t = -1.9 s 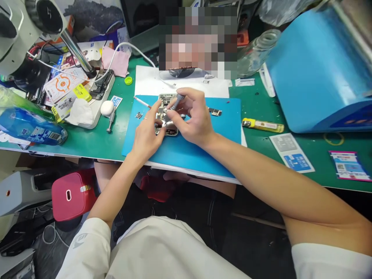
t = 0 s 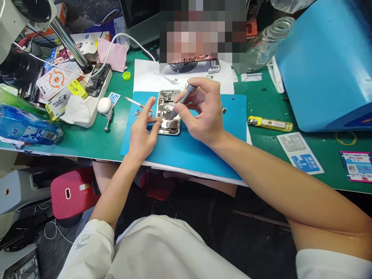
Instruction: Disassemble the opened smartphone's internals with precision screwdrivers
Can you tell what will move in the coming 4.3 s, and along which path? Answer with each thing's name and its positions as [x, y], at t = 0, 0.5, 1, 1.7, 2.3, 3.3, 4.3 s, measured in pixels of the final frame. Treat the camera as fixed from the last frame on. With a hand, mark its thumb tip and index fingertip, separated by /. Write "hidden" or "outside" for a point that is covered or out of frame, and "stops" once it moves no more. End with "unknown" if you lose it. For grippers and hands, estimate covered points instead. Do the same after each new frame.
light grey precision screwdriver: [182, 99] [176, 105] [174, 108] [180, 101] [180, 102] [178, 104] [177, 107]
lit cigarette: [135, 103] [127, 112] [132, 111] [145, 99] [140, 100] [136, 103] [135, 105]
left hand: [158, 122]/[155, 95] [152, 130]/[149, 106] [155, 132]/[153, 106] [160, 125]/[166, 98] [157, 126]/[160, 98] [156, 124]/[156, 99] [155, 129]/[155, 100]
right hand: [175, 110]/[184, 85] [169, 115]/[173, 94] [168, 116]/[174, 94] [172, 111]/[181, 88] [171, 112]/[182, 89] [170, 113]/[179, 92] [169, 116]/[176, 94]

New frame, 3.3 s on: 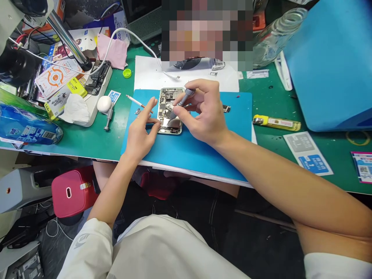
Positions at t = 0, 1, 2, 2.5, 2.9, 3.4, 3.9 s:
lit cigarette: [137, 102] [136, 103] [139, 102] [141, 100] [141, 99] [140, 99] [115, 139]
left hand: [157, 124]/[157, 97] [157, 128]/[156, 98] [167, 126]/[160, 99] [164, 126]/[161, 97] [165, 124]/[161, 97] [165, 121]/[159, 96] [137, 154]/[138, 137]

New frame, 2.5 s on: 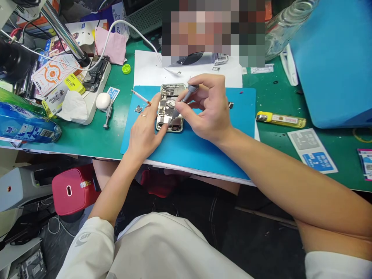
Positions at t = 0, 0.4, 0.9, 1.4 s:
lit cigarette: [141, 97] [140, 95] [139, 96] [114, 137]
left hand: [164, 123]/[161, 93] [165, 121]/[161, 93] [165, 119]/[158, 93] [136, 152]/[137, 135]

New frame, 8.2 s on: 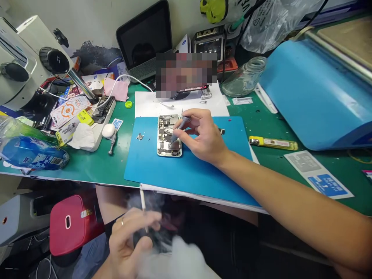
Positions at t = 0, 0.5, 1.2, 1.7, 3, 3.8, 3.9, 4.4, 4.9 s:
lit cigarette: hidden [140, 128] [152, 119] stops

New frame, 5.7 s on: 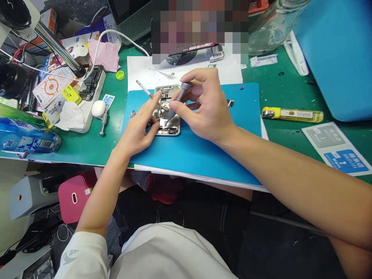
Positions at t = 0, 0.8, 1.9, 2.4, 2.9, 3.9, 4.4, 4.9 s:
light grey precision screwdriver: [178, 98] [176, 103] [175, 104] [176, 102] [194, 81] [192, 110] [189, 106] [189, 106]
dark grey precision screwdriver: [105, 122] [105, 122] [105, 122] [105, 122] [105, 122] [105, 122] [105, 122] [92, 134]
lit cigarette: [144, 88] [147, 90] [149, 89] [148, 91] [124, 106] [126, 121] [76, 126] [50, 125]
left hand: [162, 124]/[166, 92] [159, 130]/[169, 95] [154, 128]/[169, 97] [154, 128]/[168, 97] [147, 134]/[143, 102] [144, 144]/[141, 122] [105, 140]/[86, 121] [92, 138]/[64, 115]
right hand: [166, 107]/[176, 86] [166, 110]/[175, 89] [165, 111]/[173, 92] [166, 110]/[176, 89] [183, 87]/[201, 63] [196, 113]/[182, 112] [198, 110]/[192, 102] [185, 116]/[175, 109]

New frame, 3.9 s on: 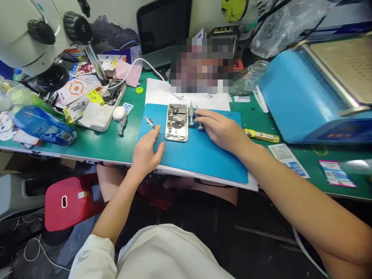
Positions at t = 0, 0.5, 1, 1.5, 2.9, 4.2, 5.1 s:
dark grey precision screwdriver: [123, 125] [123, 125] [120, 128] [164, 131] [188, 118] [193, 113] [193, 114]
lit cigarette: [149, 122] [101, 122] [96, 114] [135, 101] [153, 109] [158, 107] [159, 107]
left hand: [162, 143]/[162, 125] [122, 138]/[111, 119] [123, 131]/[110, 108] [170, 138]/[160, 100] [166, 131]/[165, 107] [170, 133]/[173, 106] [171, 133]/[175, 108]
right hand: [202, 125]/[191, 123] [206, 122]/[201, 116] [199, 124]/[192, 118] [162, 134]/[159, 132] [177, 126]/[187, 109] [184, 119]/[193, 100] [183, 122]/[195, 103]

